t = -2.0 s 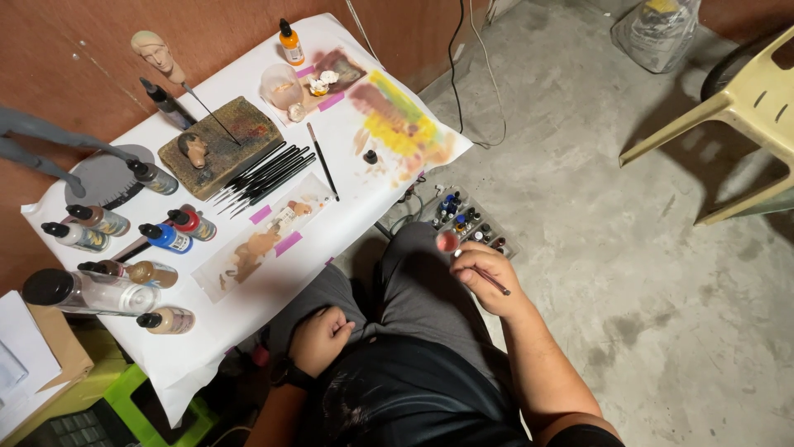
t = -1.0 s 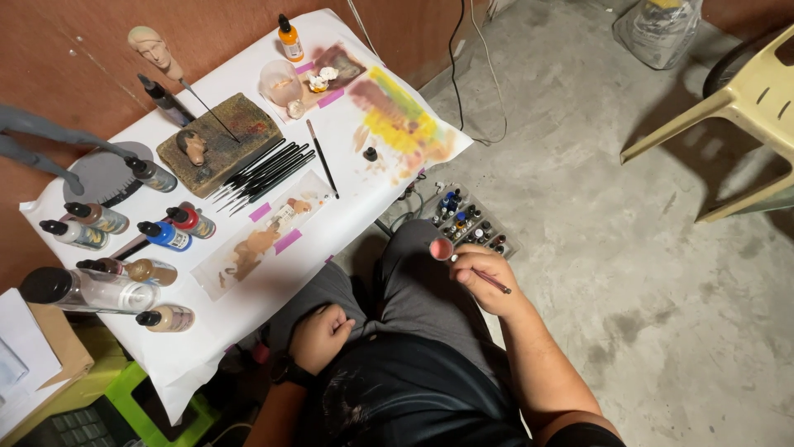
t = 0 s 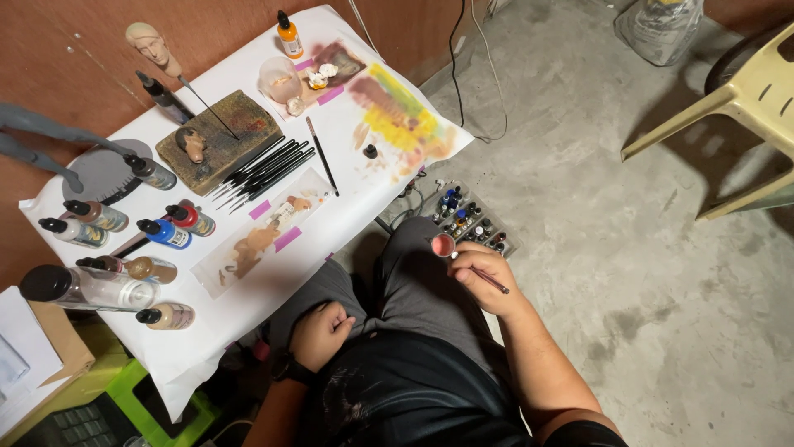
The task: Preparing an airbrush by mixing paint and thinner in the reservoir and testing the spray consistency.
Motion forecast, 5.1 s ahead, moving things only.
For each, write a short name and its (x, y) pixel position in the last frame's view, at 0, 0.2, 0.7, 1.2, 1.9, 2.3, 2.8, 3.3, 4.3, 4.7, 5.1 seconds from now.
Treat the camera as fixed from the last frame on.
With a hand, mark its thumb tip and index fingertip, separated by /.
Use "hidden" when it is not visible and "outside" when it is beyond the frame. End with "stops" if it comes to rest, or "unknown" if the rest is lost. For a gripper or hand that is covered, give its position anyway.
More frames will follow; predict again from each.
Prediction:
airbrush with paint cup: (469, 266) (470, 264) (467, 270) (466, 264) (463, 264) (465, 273) (458, 272) (457, 278) (417, 261) stops
left hand: (351, 320)/(335, 328) (352, 320)/(335, 329) (352, 320)/(335, 329) (352, 320)/(334, 329) (351, 320)/(334, 328) (351, 320)/(334, 329) (351, 320)/(334, 329) (352, 321)/(341, 322) (321, 306)/(328, 300) (210, 216)/(154, 196) (211, 217)/(162, 195)
right hand: (456, 272)/(451, 277) (456, 273)/(450, 272) (454, 283)/(444, 276) (450, 270)/(446, 274) (450, 273)/(443, 270) (452, 284)/(443, 280) (446, 285)/(436, 278) (444, 291)/(438, 289) (409, 266)/(404, 274) stops

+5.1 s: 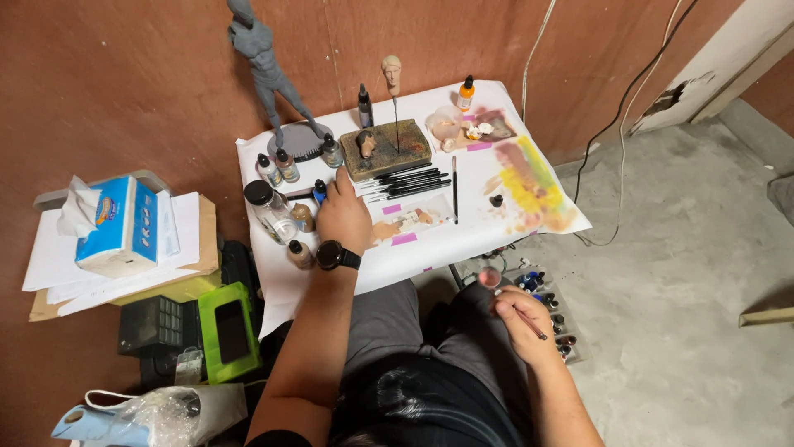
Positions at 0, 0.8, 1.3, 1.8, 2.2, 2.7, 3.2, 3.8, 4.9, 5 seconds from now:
airbrush with paint cup: (511, 304) (512, 303) (474, 290) (477, 291) (480, 289) (481, 290) (490, 307) stops
red paint bottle: hidden (388, 229) (440, 288) (445, 298) (450, 296) (451, 297) (451, 315) (452, 312) (454, 321) (454, 321)
black cap of the red paint bottle: hidden (387, 219) (454, 288) (460, 292) (466, 290) (471, 293) (477, 311) (479, 310) stops
left hand: (359, 200)/(340, 169) (398, 240)/(380, 209) (443, 298)/(446, 271) (454, 306)/(449, 278) (458, 308)/(453, 277) (458, 308)/(456, 279) (461, 326)/(461, 306) (464, 322)/(466, 301) (464, 315)/(469, 322) (463, 313)/(468, 322)
right hand: (498, 302)/(492, 310) (499, 301)/(492, 309) (454, 293)/(464, 292) (458, 293)/(462, 291) (464, 293)/(468, 294) (466, 294)/(470, 290) (473, 313)/(472, 303) (472, 319)/(481, 310) stops

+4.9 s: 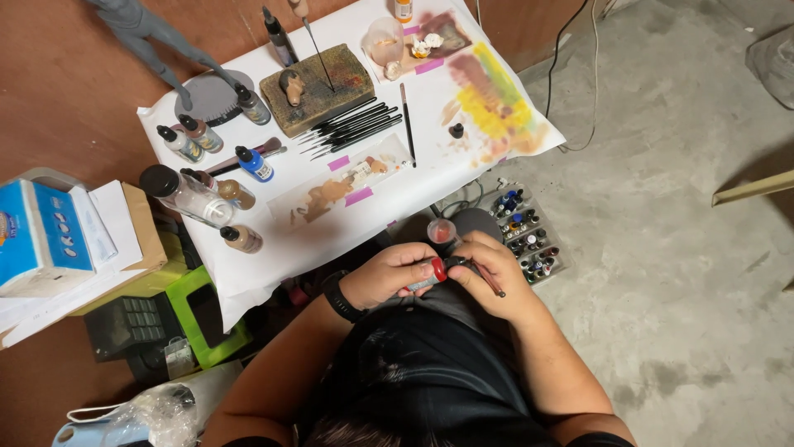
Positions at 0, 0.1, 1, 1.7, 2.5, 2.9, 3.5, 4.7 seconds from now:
airbrush with paint cup: (466, 260) (466, 257) (465, 253) (484, 247) (475, 262) (476, 263) (478, 262) (502, 241)
red paint bottle: (427, 274) (426, 274) (424, 272) (425, 269) (446, 217) (459, 217) (461, 216) (432, 222)
black cap of the red paint bottle: (454, 262) (455, 262) (454, 261) (471, 254) (462, 266) (464, 266) (465, 265) (484, 243)
left hand: (435, 268)/(443, 273) (433, 266)/(442, 272) (432, 258)/(441, 269) (431, 256)/(442, 265) (443, 209)/(447, 199) (452, 200)/(453, 199) (453, 197)/(455, 199) (429, 221)/(441, 206)
right hand: (448, 270)/(451, 262) (446, 269)/(448, 259) (447, 269)/(450, 254) (462, 260)/(461, 243) (456, 270)/(457, 256) (459, 271)/(458, 256) (459, 271)/(458, 256) (477, 248)/(479, 228)

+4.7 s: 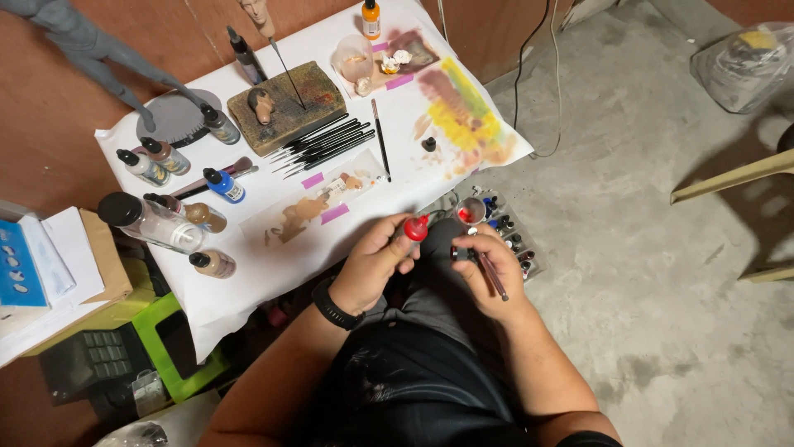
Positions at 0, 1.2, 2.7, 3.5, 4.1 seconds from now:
airbrush with paint cup: (480, 252) (452, 246) (447, 244) (466, 259) (469, 270)
red paint bottle: (411, 236) (405, 266) (402, 265) (265, 191) (247, 183)
black cap of the red paint bottle: (463, 255) (437, 255) (428, 250) (260, 180) (240, 172)
left hand: (408, 235)/(419, 219) (424, 270)/(422, 250) (420, 274)/(409, 245) (275, 193)/(259, 175) (257, 185)/(233, 168)
right hand: (456, 260)/(457, 241) (435, 259)/(434, 249) (430, 251)/(428, 241) (460, 259)/(443, 260) (466, 272)/(446, 280)

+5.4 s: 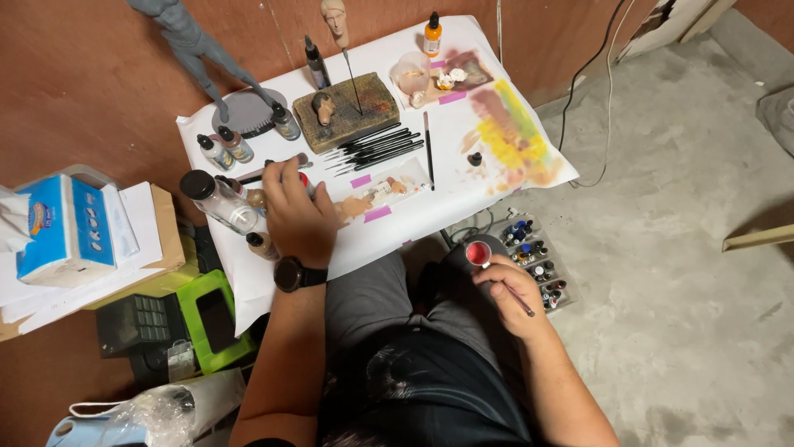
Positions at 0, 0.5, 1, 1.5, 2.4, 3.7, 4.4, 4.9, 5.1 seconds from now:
airbrush with paint cup: (496, 278) (496, 288) (495, 287) (493, 281) (497, 287) (568, 214) (550, 209) (546, 212) (548, 216)
left hand: (318, 184)/(294, 160) (384, 304)/(374, 306) stops
right hand: (494, 285)/(473, 282) (493, 301)/(474, 293) (492, 298)/(474, 296) (486, 293)/(469, 286) (490, 296)/(475, 290) (558, 212)/(568, 198) (545, 206)/(553, 198) (540, 205)/(547, 193) (542, 209)/(551, 203)

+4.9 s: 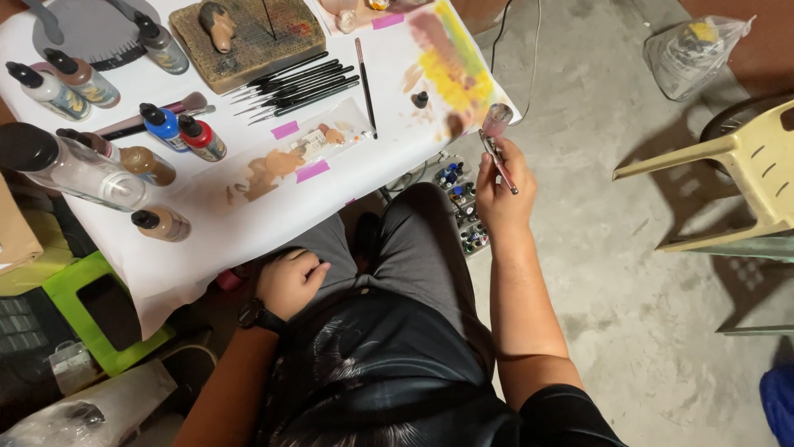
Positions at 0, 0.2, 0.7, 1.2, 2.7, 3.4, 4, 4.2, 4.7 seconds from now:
airbrush with paint cup: (498, 159) (498, 163) (496, 163) (500, 166) (485, 171) (487, 177) (497, 181) stops
left hand: (327, 266)/(312, 276) (327, 265)/(311, 275) (327, 266)/(311, 274) (326, 266)/(311, 274) (327, 266)/(310, 275) (365, 264)/(358, 265) (531, 242)/(521, 237) (536, 236)/(528, 228) (545, 240)/(531, 236)
right hand: (491, 151)/(498, 138) (492, 156)/(501, 148) (491, 156)/(498, 146) (492, 160)/(501, 154) (478, 166)/(487, 160) (478, 169)/(489, 156) (482, 185)/(495, 174) stops

